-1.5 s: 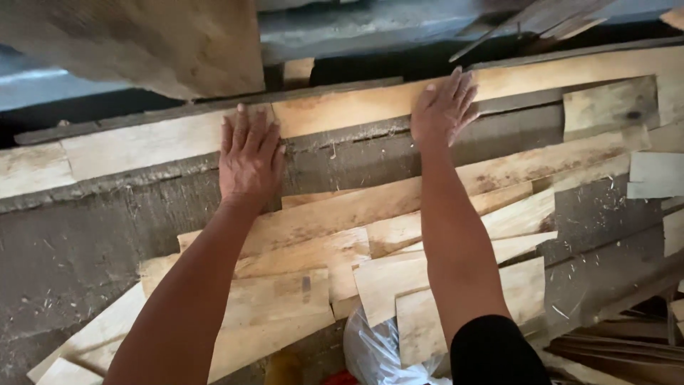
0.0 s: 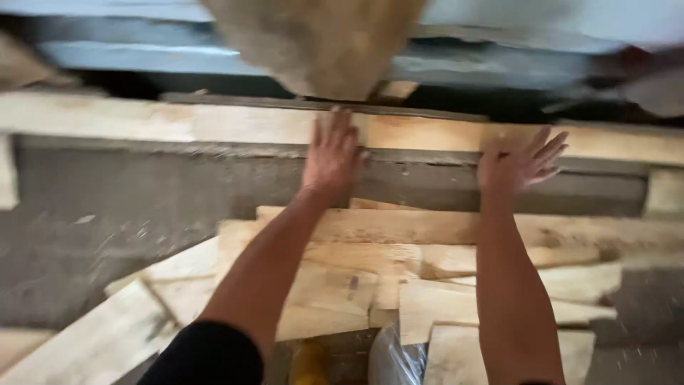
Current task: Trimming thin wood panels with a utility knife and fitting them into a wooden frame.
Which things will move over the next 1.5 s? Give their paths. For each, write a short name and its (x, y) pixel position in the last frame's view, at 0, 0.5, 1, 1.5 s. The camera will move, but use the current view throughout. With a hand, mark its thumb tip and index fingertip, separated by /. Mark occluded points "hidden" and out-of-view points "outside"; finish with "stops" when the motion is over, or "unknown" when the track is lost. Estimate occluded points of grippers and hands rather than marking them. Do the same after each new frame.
long narrow orange-tan wood strip: (534, 140) (493, 154) stops
left hand: (365, 156)/(353, 126) (283, 177)/(271, 156) outside outside
right hand: (499, 135)/(550, 129) (342, 204)/(351, 175) (326, 336)/(327, 301) outside

